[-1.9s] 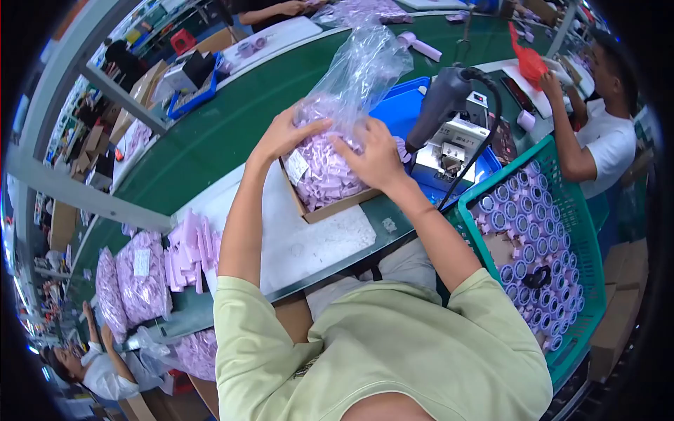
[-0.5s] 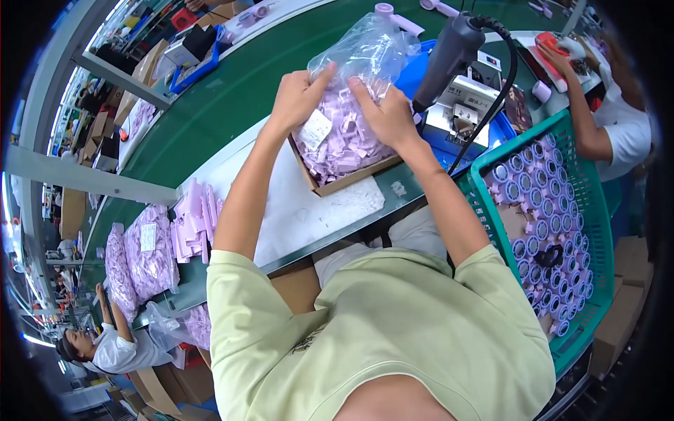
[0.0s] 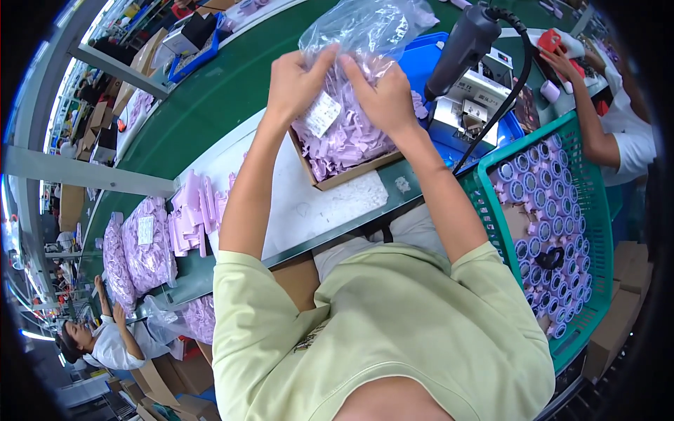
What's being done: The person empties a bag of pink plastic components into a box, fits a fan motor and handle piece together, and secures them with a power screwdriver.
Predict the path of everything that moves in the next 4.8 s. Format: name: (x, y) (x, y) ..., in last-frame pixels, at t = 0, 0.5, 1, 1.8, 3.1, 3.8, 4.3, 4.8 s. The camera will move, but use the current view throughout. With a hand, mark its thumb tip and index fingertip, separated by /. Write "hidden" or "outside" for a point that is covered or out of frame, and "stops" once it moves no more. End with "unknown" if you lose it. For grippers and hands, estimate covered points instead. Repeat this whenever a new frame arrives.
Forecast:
clear plastic bag: (353, 63) (351, 60) (338, 51) (353, 51) (173, 128) (167, 376) (235, 202) (632, 195)
small pink plastic component: hidden hidden hidden hidden (367, 192) (360, 158) hidden hidden
left hand: (337, 58)/(324, 78) (360, 105)/(346, 82) (330, 97)/(325, 92) (333, 74)/(326, 74) (166, 179)/(174, 159) (194, 401)/(189, 388) (280, 302)/(264, 274) (450, 298)/(479, 236)
right hand: (349, 70)/(352, 64) (354, 93)/(361, 72) (370, 116)/(386, 84) (362, 139)/(397, 97) (367, 204)/(365, 176) (354, 164)/(350, 147) (370, 289)/(361, 207) unknown

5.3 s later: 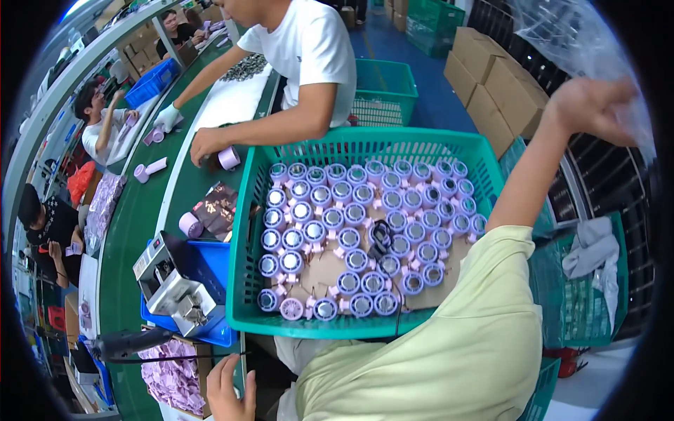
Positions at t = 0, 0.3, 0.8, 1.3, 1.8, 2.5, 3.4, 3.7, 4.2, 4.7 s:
clear plastic bag: (584, 53) outside (380, 88) hidden hidden hidden hidden hidden hidden hidden
round purple fan motor: outside outside outside outside outside outside outside (214, 418) (221, 420) outside
left hand: (246, 379)/(236, 361) (243, 382)/(230, 365) (261, 377)/(244, 365) (258, 406)/(240, 396) outside outside outside/(245, 420) outside/(253, 416) outside outside/(213, 419)

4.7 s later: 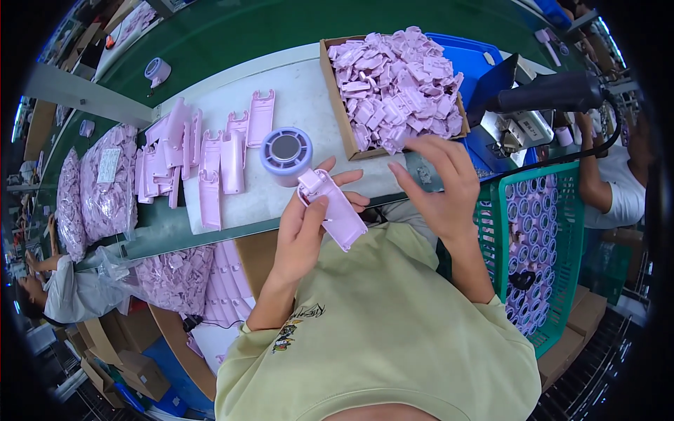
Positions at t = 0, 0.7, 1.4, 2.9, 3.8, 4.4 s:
round purple fan motor: (286, 155) (336, 161) (297, 186) (280, 161) (372, 176) (405, 158)
pink fan handle piece: (334, 210) (353, 231) (366, 225) (328, 244) (352, 256) (394, 247)
small pink plastic component: hidden (340, 200) (351, 211) (318, 221) (361, 232) (402, 217)
dark power screwdriver: (548, 95) (548, 95) (548, 95) (531, 90) (591, 164) (523, 239)
left hand: (325, 200)/(335, 161) (345, 228)/(363, 190) (329, 208)/(339, 153) (300, 190)/(327, 163) (371, 211)/(378, 211) (412, 189)/(416, 205)
right hand: (404, 167)/(414, 141) (371, 218)/(359, 203) (371, 205)/(365, 195) (535, 72)/(558, 78) (580, 130)/(585, 129) (599, 255)/(590, 234)

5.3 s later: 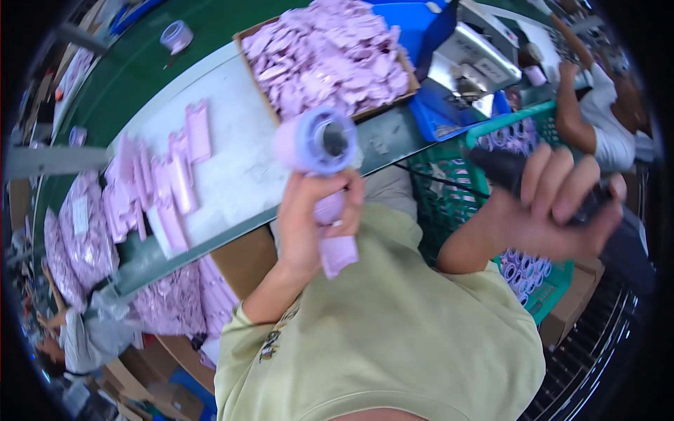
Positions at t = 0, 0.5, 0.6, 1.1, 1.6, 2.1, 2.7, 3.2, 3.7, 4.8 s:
round purple fan motor: (317, 142) (325, 154) (332, 149) (341, 146) (331, 151) (173, 76) (141, 7) stops
pink fan handle piece: (334, 234) (342, 250) (345, 245) (353, 245) (350, 249) (165, 171) (152, 10) stops
small pink plastic component: (329, 208) (328, 218) (337, 212) (361, 205) (360, 213) hidden hidden hidden hidden hidden
dark power screwdriver: (553, 200) (565, 104) (573, 147) (482, 226) (466, 225) (571, 215) (536, 131) (493, 20) stops
round purple fan motor: (176, 37) (176, 37) (176, 37) (176, 37) (176, 37) (176, 37) (239, 1) (316, 197) (361, 152) (228, 165)
pink fan handle piece: (198, 132) (198, 132) (198, 132) (198, 132) (198, 132) (198, 132) (198, 132) (198, 132) (196, 125) (274, 233)
left hand: (332, 175)/(348, 188) (331, 189)/(346, 188) (339, 186)/(354, 189) (364, 170)/(389, 187) (360, 176)/(385, 189) (209, 112)/(203, 98) (252, 11)/outside (315, 209)/(324, 139) (200, 126)/(179, 109) (249, 209)/(300, 181)
right hand: (619, 230)/(615, 185) (547, 66)/(549, 64) (590, 116)/(581, 99) (600, 252)/(591, 215) (583, 238)/(559, 208) (607, 233)/(604, 202) (504, 109)/(512, 98) (348, 221)/(369, 121) (385, 172)/(394, 109) (347, 95)/(325, 67)

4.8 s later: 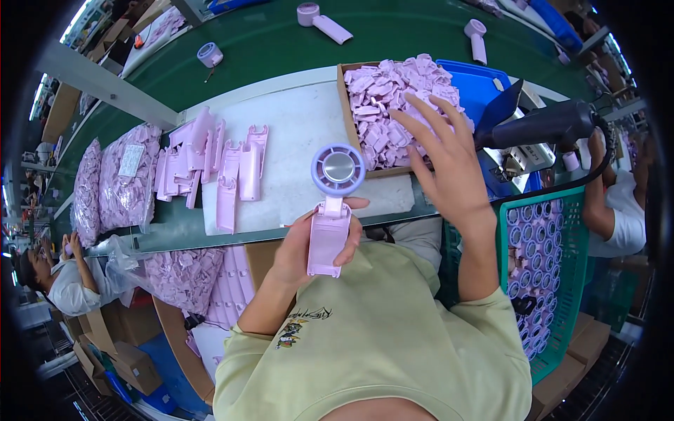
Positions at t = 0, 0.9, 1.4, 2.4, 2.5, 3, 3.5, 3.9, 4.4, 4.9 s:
dark power screwdriver: (539, 126) (539, 126) (539, 126) (539, 126) (539, 126) (594, 204) (590, 183) (568, 227) (538, 235) (535, 246)
round purple fan motor: (338, 169) (309, 149) (325, 134) (366, 186) (364, 162) (344, 153) (406, 161) (423, 142) (422, 153) (424, 161)
pink fan handle piece: (329, 240) (336, 211) (362, 206) (402, 233) (398, 222) (339, 237) (386, 236) (416, 216) (417, 229) (418, 236)
small pink plastic component: hidden (385, 123) (348, 170) (370, 205) (372, 209) (302, 215) (343, 219) (407, 194) (419, 201) (422, 207)
left hand: (322, 212)/(365, 204) (331, 209)/(347, 165) (356, 193)/(363, 159) (387, 221)/(404, 204) (372, 214)/(387, 185) (283, 199)/(324, 186) (324, 203)/(363, 196) (403, 179)/(422, 180) (413, 183)/(434, 191) (416, 191)/(435, 197)
right hand: (419, 147)/(410, 121) (404, 134)/(393, 120) (375, 186)/(365, 173) (390, 221)/(376, 221) (403, 206)/(421, 181) (576, 171)/(576, 163) (568, 152)/(569, 149) (608, 259)/(605, 223) (594, 292)/(589, 236) (590, 305)/(584, 249)

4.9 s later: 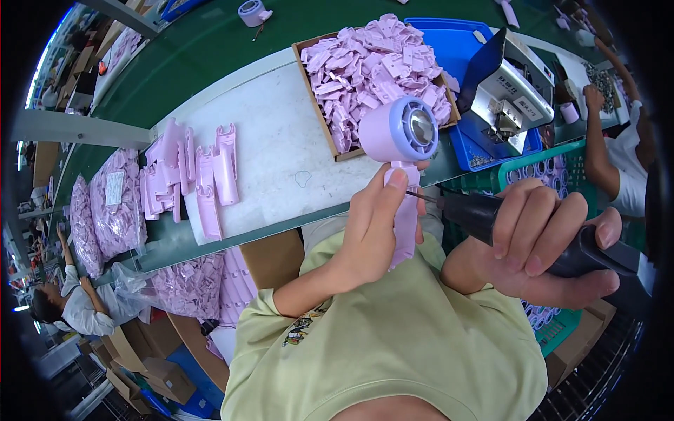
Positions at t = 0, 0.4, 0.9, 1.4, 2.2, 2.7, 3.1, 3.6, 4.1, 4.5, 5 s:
dark power screwdriver: (542, 237) (572, 248) (595, 198) (527, 60) stops
round purple fan motor: (400, 131) (397, 124) outside (232, 17) outside stops
pink fan handle piece: (404, 219) (409, 202) (247, 76) (224, 47) (225, 21) stops
round purple fan motor: hidden hidden hidden hidden (574, 212) (499, 228) (484, 204) (398, 178) (370, 185) (305, 135) (266, 151)
pink fan handle piece: hidden hidden hidden hidden (217, 161) (223, 150) (269, 165) (371, 237) (361, 240) (311, 205) (314, 201)
left hand: (395, 167)/(423, 168) (390, 177)/(407, 174) (234, 49)/(247, 66) (220, 37)/(206, 50) (242, 155)/(216, 133) (224, 148)/(211, 136) (259, 156)/(265, 144) (390, 216)/(399, 217) (381, 222)/(394, 228) (340, 205)/(345, 181) (306, 194)/(323, 154)
right hand: (607, 304)/(604, 240) (601, 306)/(589, 248) (572, 200)/(548, 155) (527, 237)/(529, 215) (565, 223)/(583, 200) (493, 263)/(516, 214) (475, 236)/(491, 184) (400, 209)/(393, 154) (389, 211)/(360, 156) (335, 205)/(293, 169) (361, 196)/(343, 183)

